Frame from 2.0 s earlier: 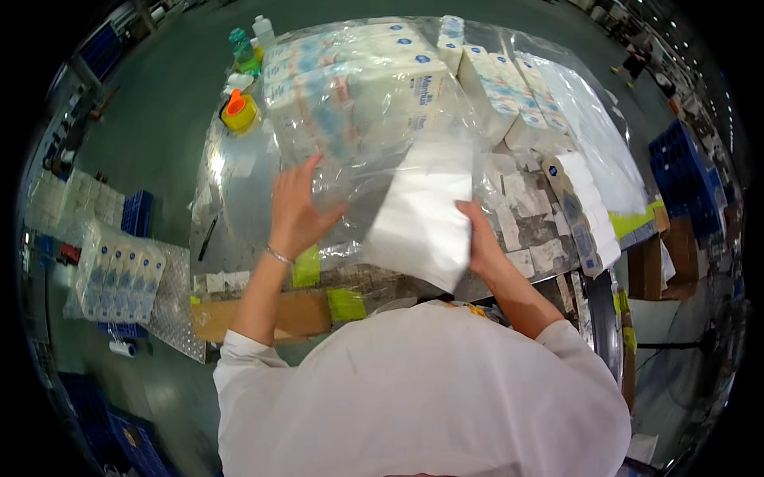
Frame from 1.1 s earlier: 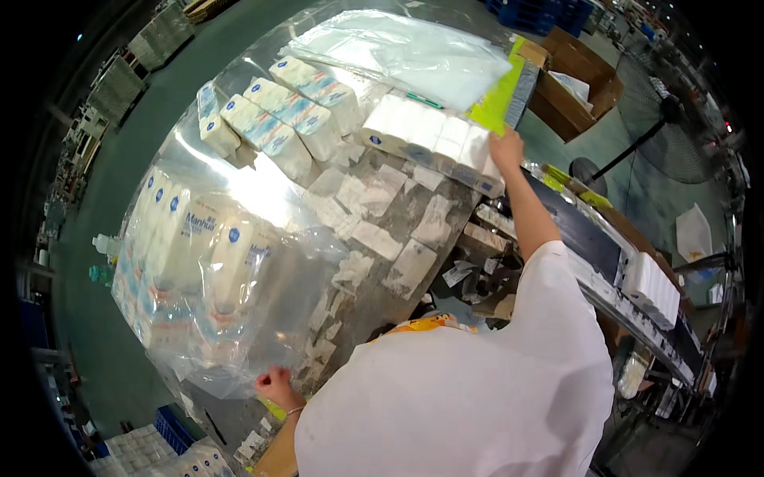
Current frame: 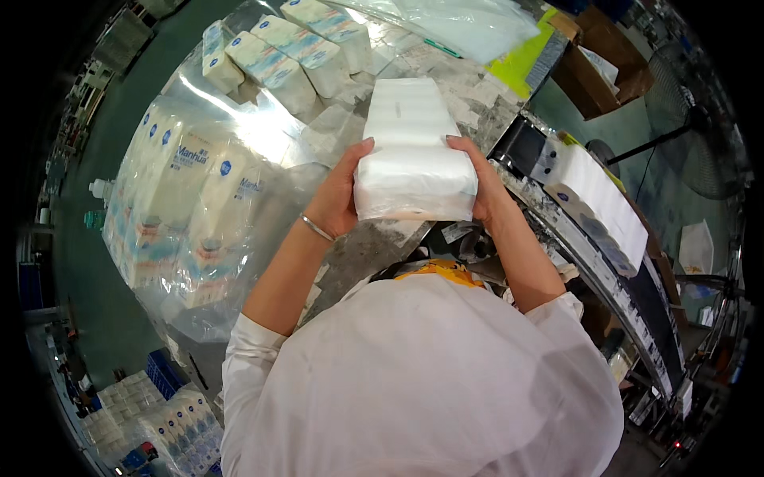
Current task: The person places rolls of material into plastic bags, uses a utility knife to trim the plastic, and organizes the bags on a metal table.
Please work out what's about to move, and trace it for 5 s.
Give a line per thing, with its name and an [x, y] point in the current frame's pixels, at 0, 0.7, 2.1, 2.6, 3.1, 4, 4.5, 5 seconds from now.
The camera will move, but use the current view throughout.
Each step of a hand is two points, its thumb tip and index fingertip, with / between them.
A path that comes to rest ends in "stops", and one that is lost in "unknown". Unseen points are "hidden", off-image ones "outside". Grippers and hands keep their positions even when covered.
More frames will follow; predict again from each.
large clear plastic bag of tissue packs: [203, 215] [203, 215] [169, 233] [171, 221] [207, 209] [205, 218] stops
wrapped pack of white paper rolls: [412, 149] [472, 162] [178, 229] [179, 211] [186, 201] stops
wrapped pack of white paper rolls: [594, 209] [594, 209] [594, 209] [594, 209] [594, 209] [439, 96] [410, 155] [421, 175]
left hand: [367, 141]/[391, 150] [346, 247]/[301, 205] [186, 336]/[185, 335] [187, 344]/[194, 340] [257, 305]/[259, 309] [377, 134]/[391, 139] [388, 187]/[396, 177] [360, 290]/[333, 247]
right hand: [452, 135]/[428, 147] [484, 183]/[467, 149] [171, 244]/[179, 205] [162, 265]/[142, 249] [449, 150]/[445, 142] [436, 130]/[432, 133] [455, 183]/[442, 178] [514, 159]/[453, 153]

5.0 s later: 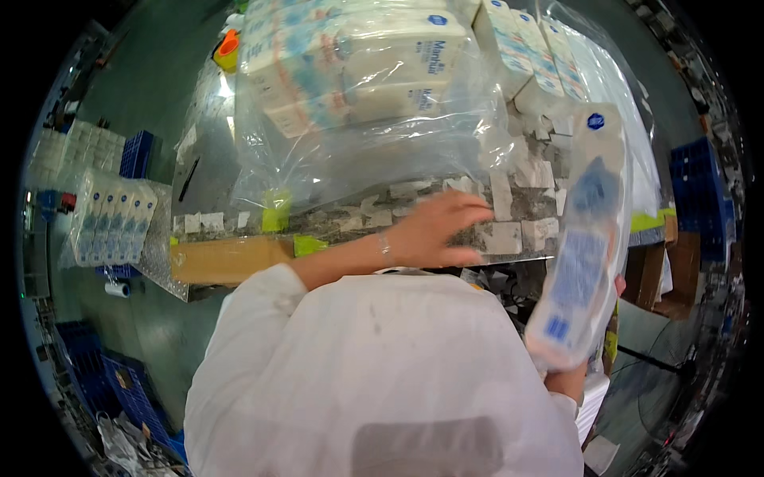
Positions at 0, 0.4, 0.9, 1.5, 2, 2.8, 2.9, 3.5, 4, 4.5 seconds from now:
large clear plastic bag of tissue packs: [358, 83] [358, 83] [351, 54] [367, 64] [358, 74] stops
wrapped pack of white paper rolls: [581, 233] [475, 252] [477, 181] [365, 122] stops
wrapped pack of white paper rolls: [593, 399] [593, 399] [593, 399] [593, 399] [601, 215] [633, 194] [627, 192] [589, 219] [586, 222] [579, 227]
left hand: [466, 258]/[483, 211] [264, 179]/[227, 170] [287, 176]/[280, 175] [292, 187]/[289, 187] [379, 188]/[375, 191] [512, 170]/[509, 176] [518, 173]/[515, 185] [535, 239]/[526, 216] [511, 245]/[518, 233] [496, 244]/[495, 239]
right hand: [623, 275]/[591, 238] [551, 247]/[519, 241] [503, 172]/[476, 173] [431, 175]/[430, 160] [619, 275]/[625, 278] [561, 214]/[554, 210] [559, 218]/[545, 209] [560, 263]/[538, 243] [553, 263]/[531, 243] [550, 264]/[527, 243]

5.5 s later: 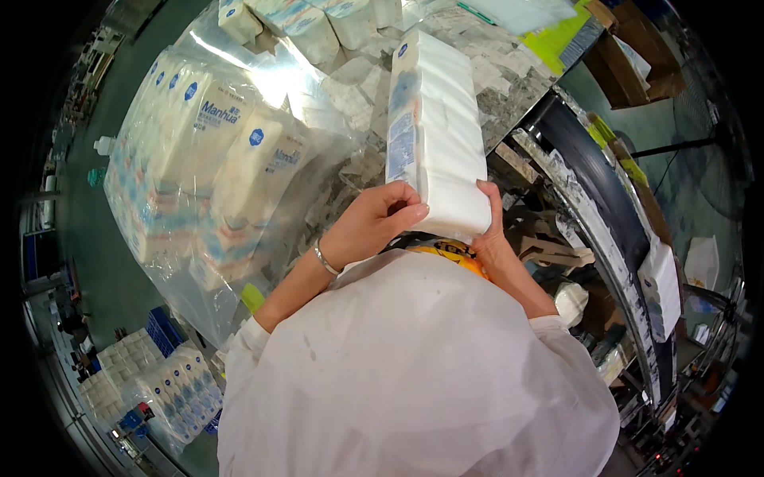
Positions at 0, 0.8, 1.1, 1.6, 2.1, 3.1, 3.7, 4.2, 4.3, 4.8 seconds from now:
large clear plastic bag of tissue packs: [209, 173] [209, 173] [209, 173] [209, 173] [208, 176] [179, 177] [183, 184] [196, 166] [188, 170] [209, 161]
wrapped pack of white paper rolls: [436, 134] [429, 125] [369, 100] [405, 195] [370, 258] [272, 220] [192, 197] [198, 182] [198, 182] [215, 189]
left hand: [419, 213]/[414, 216] [396, 181]/[389, 167] [342, 116]/[369, 100] [297, 181]/[282, 150] [225, 290]/[214, 287] [219, 292]/[216, 296] [222, 312]/[223, 318] [218, 313]/[216, 322] [197, 316]/[198, 321] [223, 274]/[220, 275]
right hand: [484, 181]/[445, 173] [469, 212]/[464, 164] [472, 212]/[469, 118] [547, 208]/[522, 161] [464, 241]/[450, 216] [288, 206]/[320, 165] [233, 231]/[243, 227] [410, 111]/[442, 102] [415, 94]/[450, 87] [325, 136]/[322, 135]

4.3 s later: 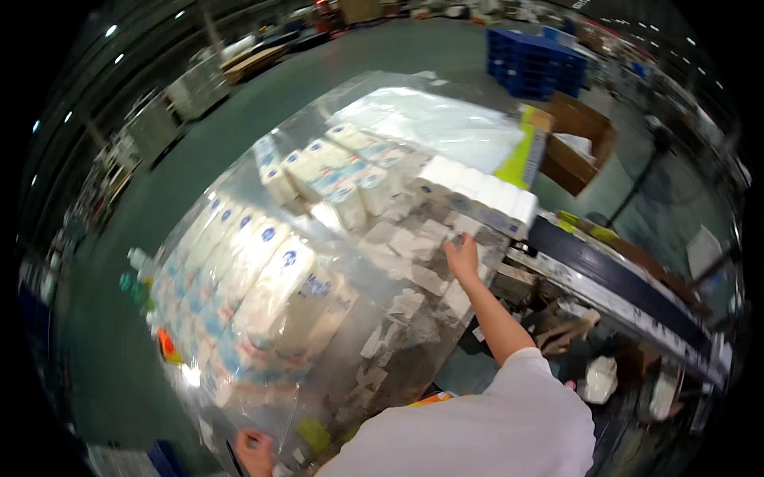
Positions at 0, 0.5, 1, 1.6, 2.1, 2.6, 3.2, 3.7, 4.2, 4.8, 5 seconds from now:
large clear plastic bag of tissue packs: [251, 298] [258, 300] [256, 294] [319, 413] outside outside outside outside outside stops
wrapped pack of white paper rolls: [272, 304] [275, 321] [279, 314] [286, 450] hidden hidden hidden hidden hidden hidden hidden
left hand: [254, 426]/[252, 432] [274, 400]/[269, 401] [274, 401]/[273, 401] outside unknown
right hand: [442, 243]/[464, 234] [370, 285]/[367, 285] [382, 296]/[379, 297] [446, 288]/[430, 275] outside outside outside outside outside [434, 473]/[432, 465] [445, 437]/[443, 426]

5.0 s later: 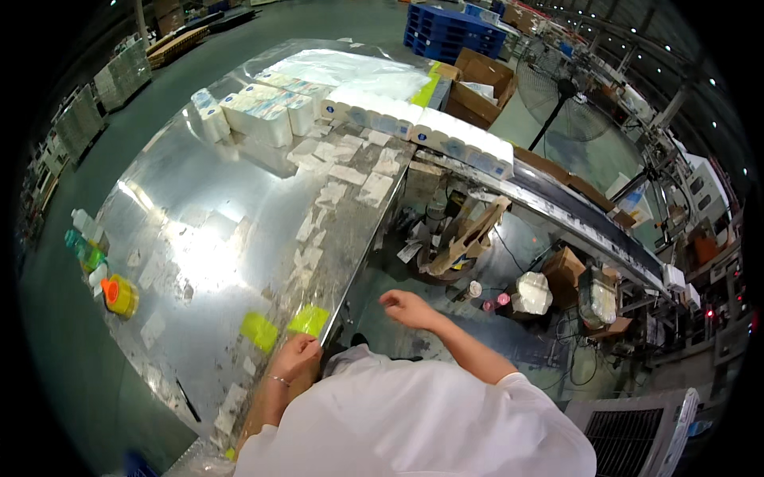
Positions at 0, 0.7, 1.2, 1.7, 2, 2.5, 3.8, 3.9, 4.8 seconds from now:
wrapped pack of white paper rolls: [370, 114] [371, 108] [348, 144] [339, 140] [261, 123] [247, 139] [239, 130] stops
wrapped pack of white paper rolls: [463, 143] [463, 143] [463, 143] [463, 143] [463, 143] [366, 126] [329, 141] [328, 141] [326, 96]
left hand: [316, 344]/[318, 344] [336, 216]/[334, 220] [329, 159]/[339, 167] [341, 179]/[352, 183] [272, 151]/[284, 155] [263, 160]/[264, 165] [284, 125]/[287, 128] [281, 123]/[283, 126] [338, 113]/[323, 115]
right hand: [391, 310]/[386, 302] [403, 108]/[413, 102] [370, 156]/[370, 160] [377, 171]/[372, 157] [309, 134]/[305, 104] [386, 99]/[389, 96] [368, 114]/[341, 110] [368, 114]/[342, 112] [373, 90]/[359, 88]

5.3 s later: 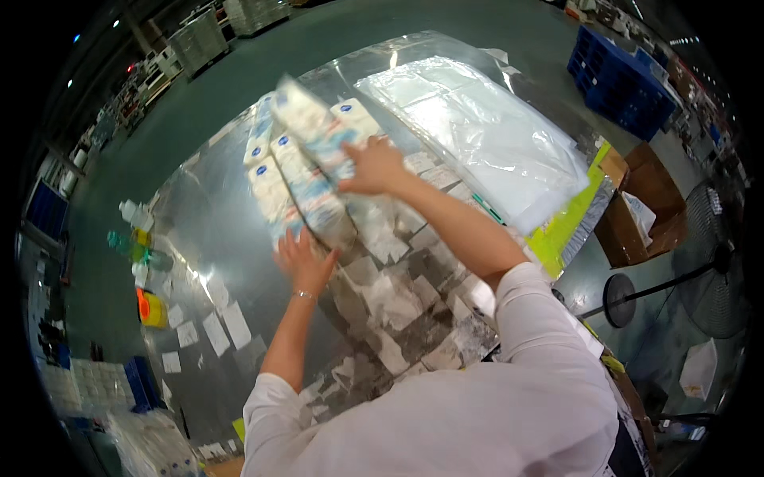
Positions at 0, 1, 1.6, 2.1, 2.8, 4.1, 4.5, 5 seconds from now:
wrapped pack of white paper rolls: [320, 134] [312, 161] stops
clear plastic bag: [477, 137] [522, 130] [257, 445] [235, 437] [255, 453] [255, 471] [252, 461] outside
left hand: [332, 249]/[301, 225] [329, 247]/[305, 224] [242, 411]/[251, 408] [263, 432]/[273, 433] [256, 430]/[265, 422] [321, 428]/[314, 421] [261, 417]/[268, 417] [203, 432]/[215, 430]
right hand: [342, 181]/[346, 134] [574, 98]/[562, 101] [312, 432]/[325, 427] [317, 396]/[316, 393] [364, 384]/[368, 387] [305, 385]/[319, 386] [327, 372]/[346, 374] [341, 360]/[323, 322]

